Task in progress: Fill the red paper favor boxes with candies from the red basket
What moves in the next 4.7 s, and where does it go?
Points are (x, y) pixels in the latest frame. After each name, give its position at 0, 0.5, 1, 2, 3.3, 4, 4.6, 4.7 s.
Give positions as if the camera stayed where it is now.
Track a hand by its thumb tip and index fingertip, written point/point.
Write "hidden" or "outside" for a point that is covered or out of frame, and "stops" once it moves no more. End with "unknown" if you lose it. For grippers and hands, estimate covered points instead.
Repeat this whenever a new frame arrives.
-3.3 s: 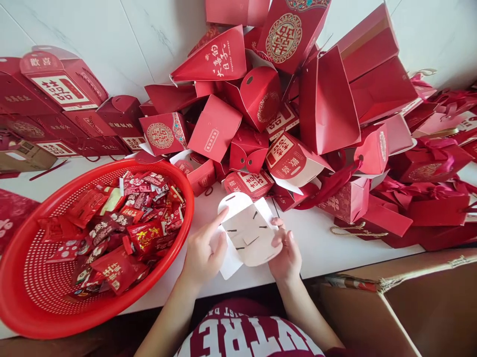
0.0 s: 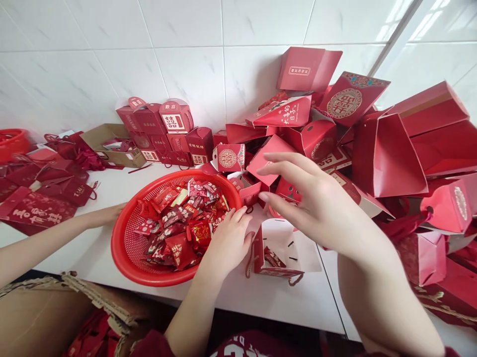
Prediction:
red and gold candy packet: hidden hidden (217, 204) (279, 190) (274, 259) stops
left hand: (249, 232)/(256, 217) (250, 239)/(252, 224) (251, 242)/(253, 231) (250, 233)/(255, 223) (248, 242)/(254, 229) (243, 240)/(250, 233) stops
right hand: (268, 193)/(257, 177) (213, 197)/(212, 197) (220, 213)/(214, 208) (288, 181)/(279, 195) (201, 213)/(189, 218) (216, 224)/(216, 219) stops

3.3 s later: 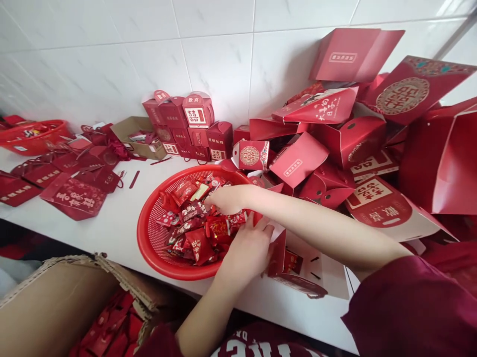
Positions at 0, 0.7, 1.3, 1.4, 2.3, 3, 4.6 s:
red and white wrapped candy: hidden hidden hidden hidden (249, 210) (272, 204) (283, 259)
left hand: (269, 243)/(276, 230) (264, 241)/(271, 234) (265, 241)/(270, 234) (266, 242)/(270, 236) (263, 245)/(270, 237) (257, 234)/(271, 232) (214, 148)/(211, 150)
right hand: (222, 209)/(208, 212) (234, 221)/(234, 215) (236, 222)/(237, 217) (237, 220)/(237, 216) (252, 214)/(243, 214) (284, 210)/(264, 201) (345, 239)/(341, 238)

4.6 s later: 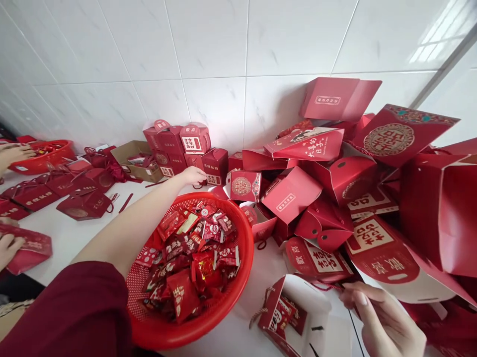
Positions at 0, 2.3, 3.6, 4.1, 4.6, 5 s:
dark red box with square label: (215, 167) (202, 159) stops
dark red box with round emblem: (164, 159) hidden (154, 164) (154, 163) (159, 161) (159, 161)

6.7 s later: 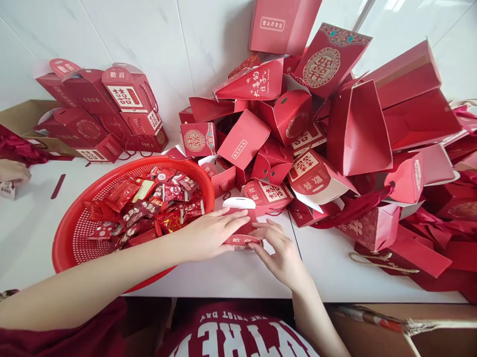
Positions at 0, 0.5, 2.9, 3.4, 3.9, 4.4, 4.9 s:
red favor box with white inside and rope handles: (241, 224) (241, 222) hidden (40, 104) (47, 104) (31, 102) (31, 102)
red plastic candy basket: (134, 220) (134, 220) (134, 220) (134, 220) (134, 220) (134, 220) (144, 229)
left hand: (240, 248)/(251, 220) (237, 232)/(239, 189) unknown
right hand: (254, 244)/(251, 242) (249, 230)/(258, 207) (265, 228)/(271, 224) unknown

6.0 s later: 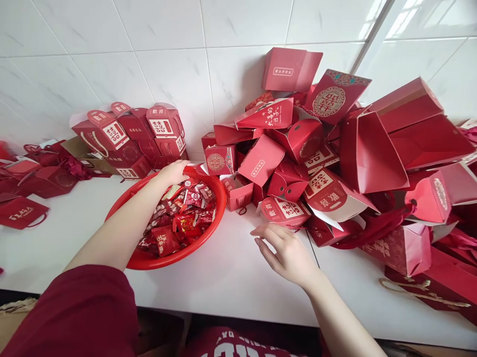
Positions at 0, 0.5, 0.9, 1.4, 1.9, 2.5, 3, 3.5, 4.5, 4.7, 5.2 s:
red plastic candy basket: (167, 217) (170, 220) (174, 225) (168, 223) stops
tall red box with window: (373, 154) (373, 154) (373, 154) (373, 154) (373, 154) (373, 154) (355, 135) (358, 187) (256, 239) stops
left hand: (188, 176)/(190, 162) (166, 185)/(163, 180) (179, 184)/(179, 179) (228, 227)/(239, 207) (281, 257)/(292, 227) (271, 236)/(272, 229) (273, 239)/(276, 233) (254, 206)/(253, 197) (263, 235)/(265, 209) (272, 271)/(268, 209) (260, 234)/(269, 221)
right hand: (261, 240)/(253, 237) (208, 246)/(198, 246) (232, 230)/(223, 228) (359, 104)/(354, 95) (311, 116)/(328, 68) (375, 160)/(387, 154) (341, 149)/(377, 115) (345, 208)/(349, 188) (274, 245)/(274, 225) (272, 243)/(277, 222) (268, 245)/(274, 215)

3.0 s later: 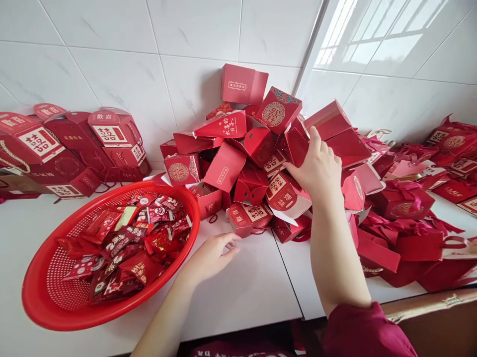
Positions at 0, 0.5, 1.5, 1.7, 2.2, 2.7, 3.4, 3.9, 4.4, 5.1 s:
tall red box with window: (300, 147) (296, 194) (223, 252) (224, 251) (226, 254) (271, 243) (310, 157) (298, 163) stops
red box with gold medallion and teal trim: (277, 111) (277, 111) (277, 111) (277, 111) (277, 111) (277, 111) (277, 111) (283, 114) (304, 55) (235, 257)
left hand: (239, 249)/(243, 242) (214, 220)/(214, 211) (227, 248)/(229, 221) (237, 284)/(231, 221) (224, 248)/(233, 232) (210, 224)/(206, 200) (239, 235)/(243, 232) (239, 234)/(244, 235) (235, 232)/(239, 224) (196, 261)/(212, 216)
right hand: (289, 159)/(310, 132) (286, 214)/(289, 196) (239, 256)/(237, 235) (237, 254)/(239, 232) (235, 256)/(238, 225) (304, 218)/(301, 224) (340, 149)/(347, 150) (278, 117)/(292, 91) (285, 103)/(342, 24) (252, 275)/(260, 291)

